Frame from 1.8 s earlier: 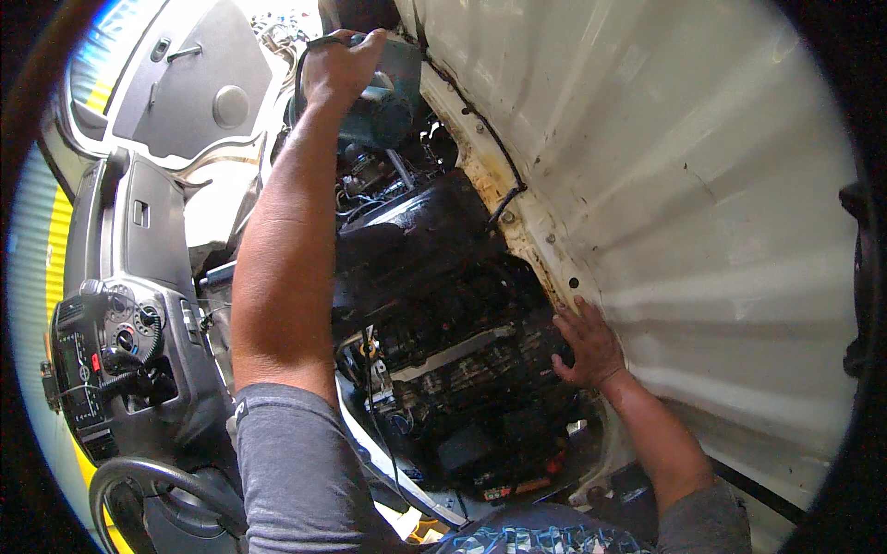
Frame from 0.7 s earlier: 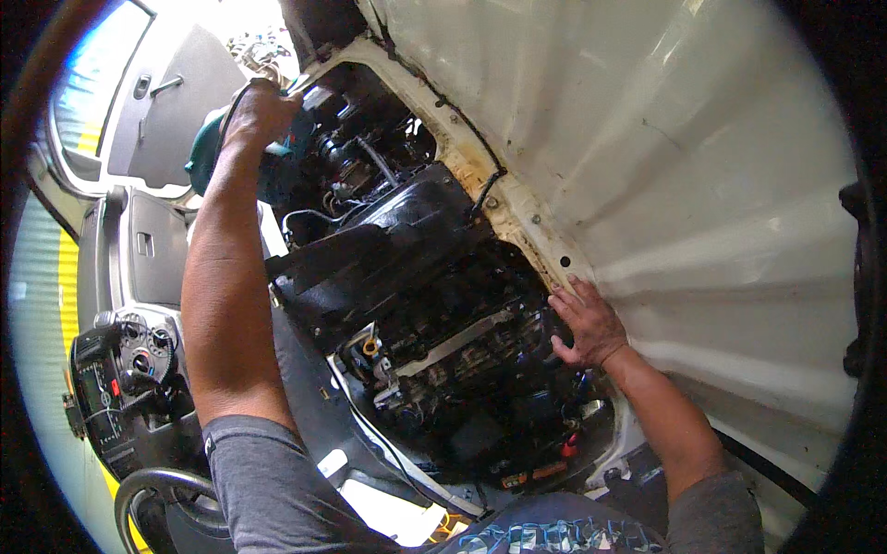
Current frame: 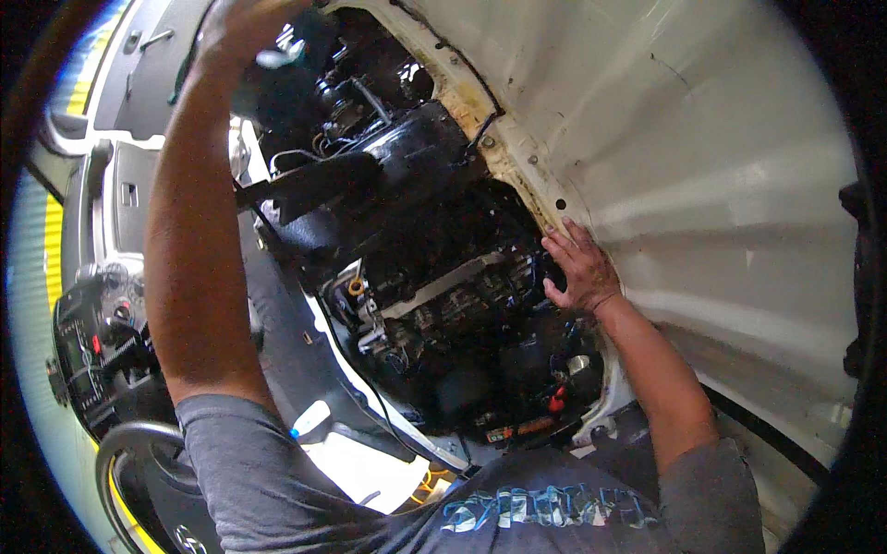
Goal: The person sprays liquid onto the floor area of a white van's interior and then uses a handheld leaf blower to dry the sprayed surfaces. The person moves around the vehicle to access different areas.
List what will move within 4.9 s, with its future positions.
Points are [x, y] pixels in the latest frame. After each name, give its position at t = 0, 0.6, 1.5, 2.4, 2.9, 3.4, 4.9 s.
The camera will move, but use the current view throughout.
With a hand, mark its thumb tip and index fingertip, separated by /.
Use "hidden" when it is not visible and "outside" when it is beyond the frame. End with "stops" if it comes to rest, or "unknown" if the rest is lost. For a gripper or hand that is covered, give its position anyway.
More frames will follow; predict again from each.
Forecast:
teal handheld leaf blower: [284, 66] [301, 419] [433, 549] [385, 453] [442, 459] outside [348, 386]
left hand: [295, 15]/[289, 5] [284, 350]/[239, 332] [425, 543]/[406, 530] [355, 451]/[335, 435] [428, 456]/[402, 432] outside/[468, 551] [262, 379]/[244, 349]
right hand: [550, 282]/[547, 239] [543, 275]/[543, 230] [545, 277]/[540, 244] [515, 439]/[521, 407] [535, 465]/[540, 434] [531, 460]/[549, 417] [526, 462]/[527, 442]

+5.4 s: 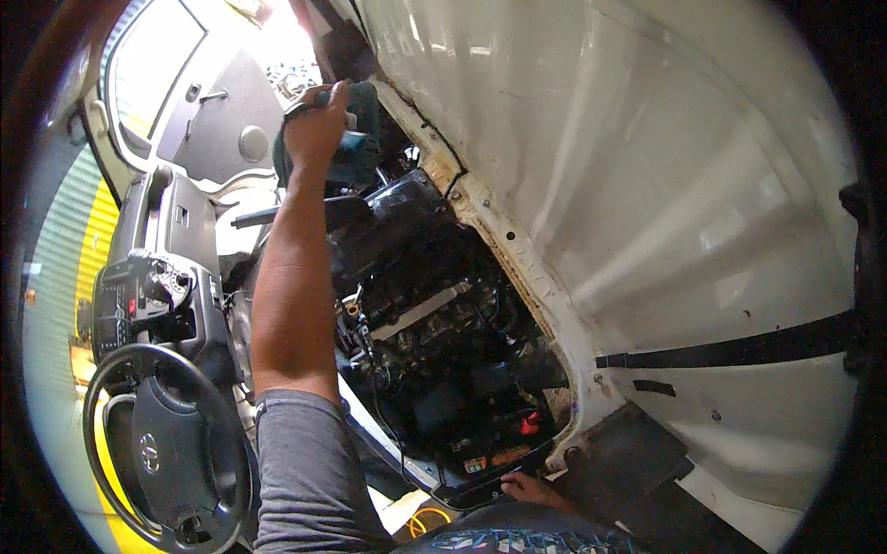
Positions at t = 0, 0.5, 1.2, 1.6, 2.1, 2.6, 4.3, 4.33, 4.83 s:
teal handheld leaf blower: [346, 138] [310, 128] [304, 110] [310, 137] [347, 546] outside outside outside [614, 549]
left hand: [342, 85]/[329, 90] [328, 79]/[310, 84] [312, 60]/[288, 62] [307, 67]/[309, 56] [333, 525]/[308, 511] outside [600, 553]/[587, 549] [601, 552]/[588, 548] [647, 547]/[635, 543]
right hand: [498, 488]/[500, 480] [497, 483]/[495, 479] [495, 483]/[492, 477] [501, 485]/[505, 472] [506, 486]/[508, 486] outside [629, 486]/[631, 470] [625, 481]/[627, 466] [605, 425]/[598, 414]

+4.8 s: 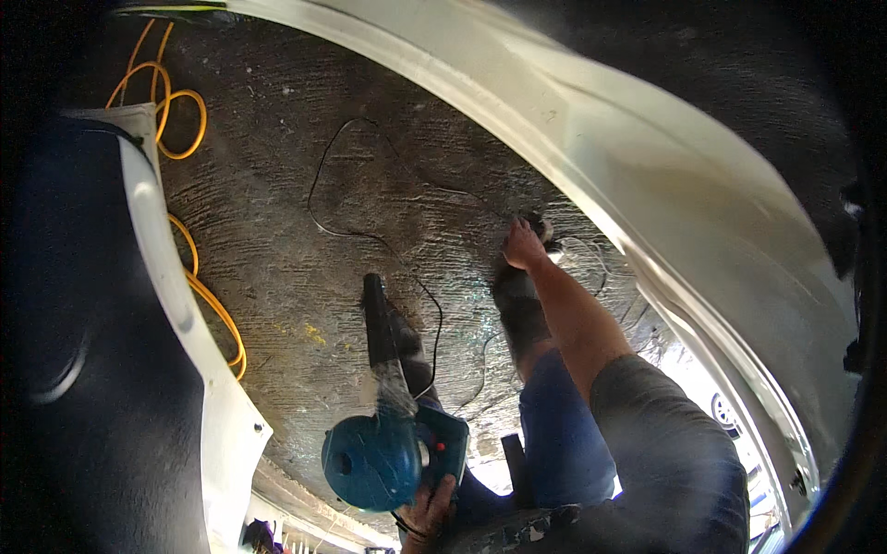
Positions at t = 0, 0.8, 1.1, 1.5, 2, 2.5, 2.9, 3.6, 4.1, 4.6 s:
teal handheld leaf blower: [392, 450] [372, 448] [368, 450] [361, 441] [363, 424] [370, 423] [354, 434] [558, 547] outside outside
left hand: [448, 496]/[447, 479] [435, 494]/[430, 479] [432, 491]/[431, 479] [424, 489]/[422, 472] [421, 474]/[421, 454] [430, 469]/[430, 447] [410, 470]/[391, 454] [467, 505]/[455, 483] [580, 553]/[576, 545] outside
right hand: [506, 246]/[509, 225] [498, 255]/[499, 254] [504, 272]/[504, 272] [494, 268]/[498, 263] [516, 247]/[522, 246] [524, 239]/[529, 250] [457, 400]/[459, 372] outside outside outside

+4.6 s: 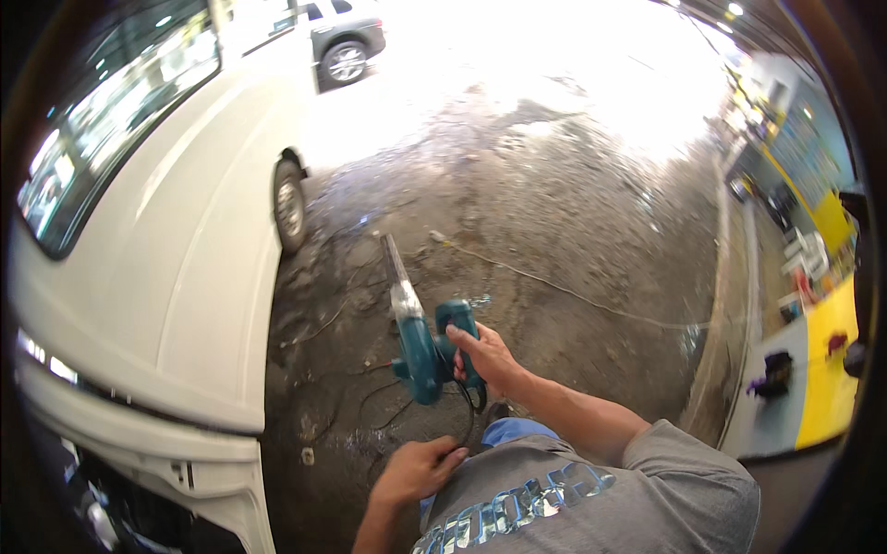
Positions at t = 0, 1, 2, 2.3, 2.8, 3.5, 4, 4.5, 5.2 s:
teal handheld leaf blower: [430, 353] [640, 206] [658, 121] [668, 111] [672, 124] [679, 100] [684, 98] [691, 96] [700, 102]
left hand: [459, 455]/[448, 458] [616, 265]/[610, 269] [653, 150]/[650, 153] [636, 128]/[634, 130] [669, 113]/[666, 113] [658, 95]/[655, 95] [680, 106]/[680, 108] [680, 99]/[680, 100] [698, 101]/[698, 101]
right hand: [445, 329]/[446, 338] [664, 204]/[652, 208] [671, 121]/[665, 125] [676, 109]/[672, 113] [675, 121]/[675, 126] [682, 98]/[680, 102] [690, 100]/[688, 101] [694, 95]/[693, 98] [700, 101]/[699, 103]

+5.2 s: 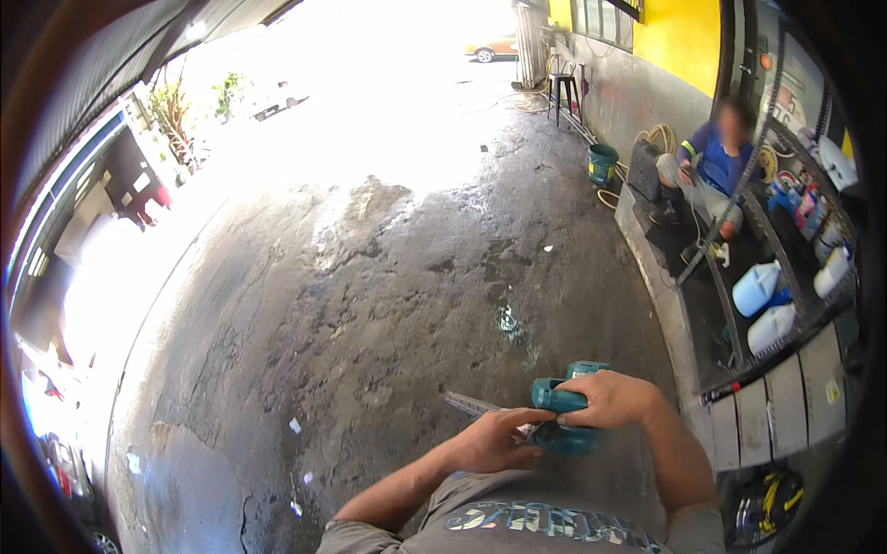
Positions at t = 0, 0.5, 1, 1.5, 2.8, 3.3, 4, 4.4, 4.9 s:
teal handheld leaf blower: [565, 415] [580, 193] [573, 113] [578, 89] [643, 26] [646, 28] hidden hidden hidden
left hand: [541, 447]/[545, 418] [571, 203]/[570, 193] [555, 113]/[554, 115] [566, 86]/[567, 90] [635, 18]/[640, 18] [639, 23]/[645, 24] [615, 119]/[619, 120] [610, 170]/[613, 176] [626, 234]/[627, 236]
right hand: [563, 422]/[559, 401] [583, 175]/[591, 151] [591, 111]/[594, 110] [610, 82]/[610, 87] [640, 23]/[645, 25] [640, 30]/[651, 36] [594, 138]/[598, 148] [584, 167]/[582, 179] [546, 229]/[538, 232]

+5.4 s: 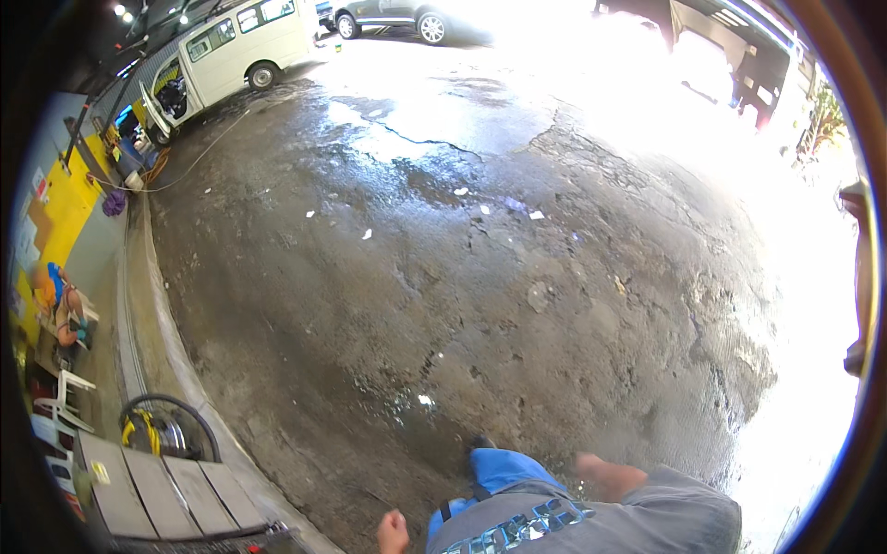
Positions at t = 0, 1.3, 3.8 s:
left hand: [402, 514]/[397, 512] [251, 250]/[249, 256] [163, 86]/[163, 85]
right hand: [571, 475]/[576, 473] [263, 158]/[268, 161] unknown

